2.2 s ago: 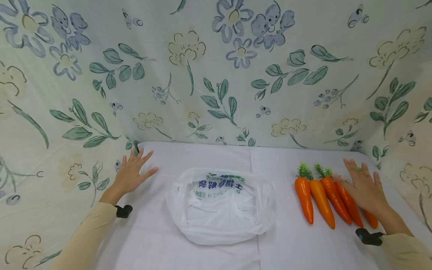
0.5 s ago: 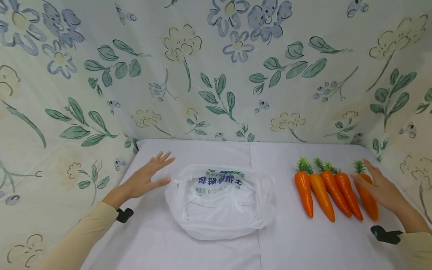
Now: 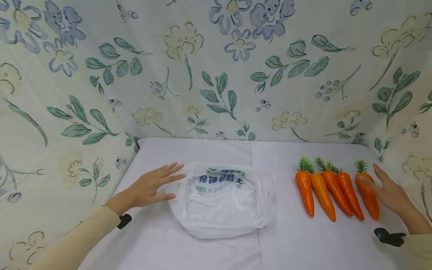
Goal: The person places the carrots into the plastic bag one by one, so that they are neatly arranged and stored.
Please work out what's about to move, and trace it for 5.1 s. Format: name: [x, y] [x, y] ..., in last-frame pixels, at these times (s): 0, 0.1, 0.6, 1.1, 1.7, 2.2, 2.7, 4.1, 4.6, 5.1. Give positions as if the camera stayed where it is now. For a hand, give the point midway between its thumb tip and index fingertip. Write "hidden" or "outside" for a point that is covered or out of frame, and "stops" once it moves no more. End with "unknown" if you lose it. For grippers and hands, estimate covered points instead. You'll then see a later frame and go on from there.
light orange toy carrot: [368, 195] [368, 195] [368, 195] [369, 195] [368, 194] [368, 194] [368, 194] hidden [323, 176] [305, 178]
left hand: [182, 186] [183, 189] [187, 198] [187, 201] [187, 204] stops
right hand: [376, 172] [377, 173] [378, 177] [379, 183] [378, 187] stops

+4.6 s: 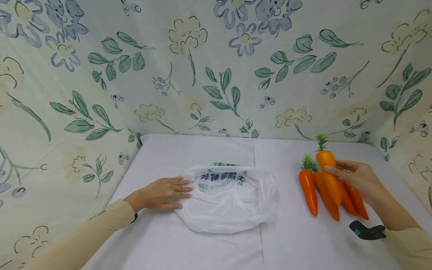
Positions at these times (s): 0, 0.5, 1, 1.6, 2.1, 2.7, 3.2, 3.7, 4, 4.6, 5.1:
light orange toy carrot: [330, 175] [311, 177] [295, 180] [271, 182] [252, 187] [236, 196] [224, 201] [220, 198] [217, 198] [210, 199] [206, 195]
right hand: [339, 165] [317, 166] [297, 168] [270, 171] [250, 179] [233, 189] [221, 196] [218, 193] [215, 193] [209, 193] [207, 190]

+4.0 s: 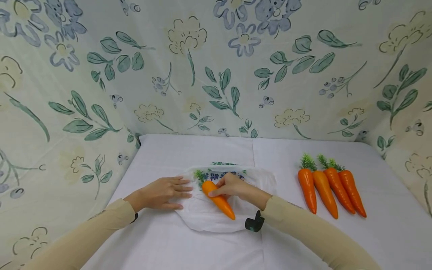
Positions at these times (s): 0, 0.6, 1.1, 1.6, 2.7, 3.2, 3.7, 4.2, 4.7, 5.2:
light orange toy carrot: [217, 198] [210, 198] [206, 195] [205, 191] [207, 189] [208, 190] [205, 192] [202, 193] stops
right hand: [215, 193] [209, 193] [207, 189] [206, 183] [206, 182] [206, 183] [205, 186] [204, 188] stops

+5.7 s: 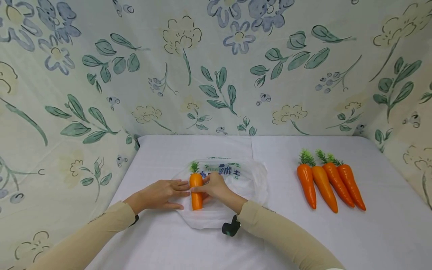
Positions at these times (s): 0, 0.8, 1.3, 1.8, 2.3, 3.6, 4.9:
right hand: [200, 188] [199, 191] [199, 192] [204, 186] [211, 176] [262, 154] [329, 152]

